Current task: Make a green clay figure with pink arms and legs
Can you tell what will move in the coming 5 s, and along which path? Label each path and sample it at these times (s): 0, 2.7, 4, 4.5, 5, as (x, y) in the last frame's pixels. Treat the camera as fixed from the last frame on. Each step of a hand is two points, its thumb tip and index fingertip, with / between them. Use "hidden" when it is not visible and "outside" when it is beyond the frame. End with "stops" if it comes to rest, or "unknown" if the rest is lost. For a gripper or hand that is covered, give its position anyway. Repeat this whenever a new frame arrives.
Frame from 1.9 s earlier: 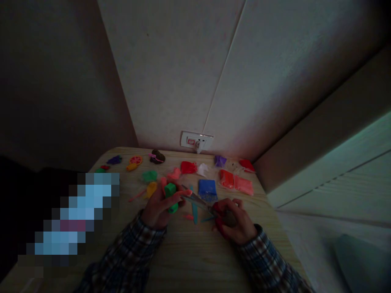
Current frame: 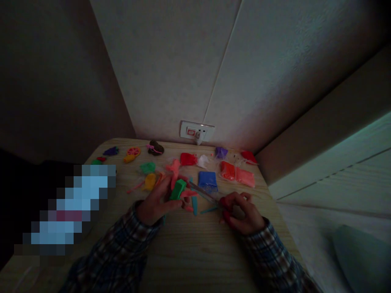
green clay figure with pink arms: (178, 190) (175, 188) (187, 197) (190, 201) (182, 187)
red-handled scissors: (219, 203) (238, 193) (207, 177) (211, 177) (219, 171)
left hand: (185, 202)/(188, 185) (167, 187)/(179, 183) (181, 194)/(188, 187) (183, 199)/(190, 190) (177, 185)/(184, 181)
right hand: (221, 216)/(224, 208) (248, 202)/(243, 194) (196, 201)/(201, 190) (200, 198)/(203, 188) (213, 192)/(217, 183)

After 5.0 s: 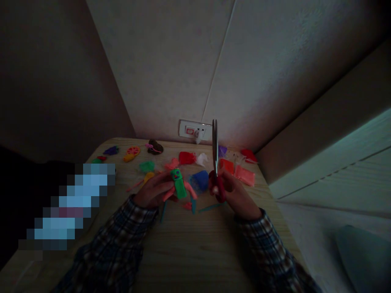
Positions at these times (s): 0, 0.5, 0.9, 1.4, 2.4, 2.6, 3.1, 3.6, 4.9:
green clay figure with pink arms: (179, 185) (181, 188) (179, 188) (183, 192) (185, 192) (186, 193) (186, 191) stops
red-handled scissors: (216, 169) (238, 197) (238, 216) (237, 217) (236, 214) (235, 213) (237, 213) (240, 212) (235, 212)
left hand: (174, 183)/(181, 180) (177, 191)/(179, 181) (175, 189)/(177, 176) (180, 194)/(181, 182) (183, 195)/(182, 183) (184, 195)/(183, 183) (183, 194)/(183, 182) stops
right hand: (209, 190)/(215, 181) (237, 218)/(245, 208) (244, 237)/(254, 224) (245, 238)/(253, 221) (244, 238)/(248, 217) (245, 237)/(248, 217) (245, 233)/(251, 215) (247, 234)/(253, 215) (242, 230)/(250, 214)

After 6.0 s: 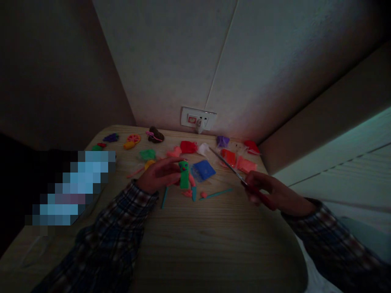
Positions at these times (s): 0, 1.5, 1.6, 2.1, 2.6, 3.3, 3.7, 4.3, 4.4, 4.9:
green clay figure with pink arms: (185, 176) (199, 176) (199, 177) (196, 183) (188, 174) stops
red-handled scissors: (243, 182) (215, 150) (213, 151) (205, 155) (227, 158) (223, 206) (221, 204) stops
left hand: (179, 178)/(185, 161) (188, 185)/(187, 175) (189, 188)/(187, 176) (190, 186)/(191, 174) (185, 177)/(185, 167) (182, 172)/(184, 164) (184, 175)/(187, 165) stops
right hand: (242, 200)/(251, 191) (198, 171)/(211, 161) (197, 172)/(210, 161) (194, 181)/(205, 166) (223, 180)/(230, 174) (228, 220)/(235, 213) (224, 220)/(233, 211) (224, 219)/(233, 211) (223, 219)/(232, 210) (222, 216)/(232, 209)

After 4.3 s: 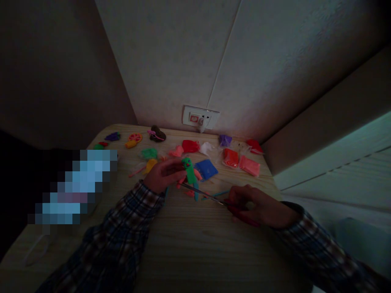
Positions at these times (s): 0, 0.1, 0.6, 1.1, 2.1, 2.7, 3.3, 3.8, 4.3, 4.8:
red-handled scissors: (222, 203) (222, 203) (223, 202) (223, 202) (222, 201) (221, 201) (230, 201) (227, 186) (244, 183) (244, 183)
right hand: (227, 219)/(236, 211) (227, 219)/(235, 211) (225, 216)/(235, 209) (227, 216)/(237, 209) (226, 218)/(235, 208) (225, 214)/(234, 208) (239, 211)/(245, 209) (237, 187)/(231, 183) (194, 178)/(189, 171) (196, 174)/(194, 168)

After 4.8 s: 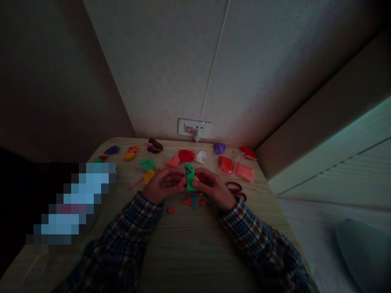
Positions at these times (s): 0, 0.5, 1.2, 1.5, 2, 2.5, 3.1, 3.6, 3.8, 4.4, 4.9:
green clay figure with pink arms: (190, 177) (191, 176) (200, 173) (201, 173) (200, 174) (195, 178) (192, 179) (191, 180) (190, 180) (186, 178) (182, 177)
small pink clay piece: (170, 211) (170, 211) (171, 211) (182, 198) (187, 204) stops
left hand: (184, 190)/(181, 177) (181, 183)/(181, 183) (171, 211)/(172, 205) (182, 200)/(182, 200) (187, 201)/(188, 200) (182, 186)/(180, 179) (181, 185)/(184, 178) (183, 187)/(182, 178) (185, 189)/(182, 178) (183, 184)/(180, 177) (180, 181)/(177, 176)
right hand: (191, 184)/(189, 178) (190, 183)/(190, 176) (199, 179)/(198, 173) (199, 179)/(199, 173) (199, 181)/(198, 174) (194, 185)/(193, 178) (192, 187)/(191, 178) (191, 188)/(189, 179) (191, 186)/(189, 179) (191, 185)/(194, 179) (197, 182)/(195, 176)

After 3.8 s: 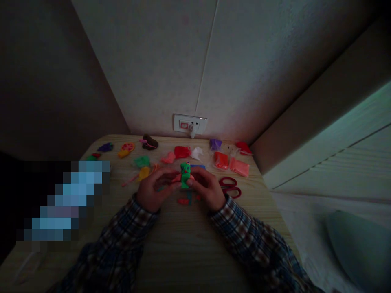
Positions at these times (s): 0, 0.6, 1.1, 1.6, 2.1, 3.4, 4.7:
green clay figure with pink arms: (185, 176) (181, 174) (177, 173) (178, 173) (178, 172) (187, 169) (184, 170)
left hand: (180, 185)/(178, 174) (177, 180)/(176, 173) (175, 177)/(172, 172) (175, 179)/(174, 168) (175, 179)/(174, 169) (179, 182)/(175, 171) (173, 177)/(173, 174)

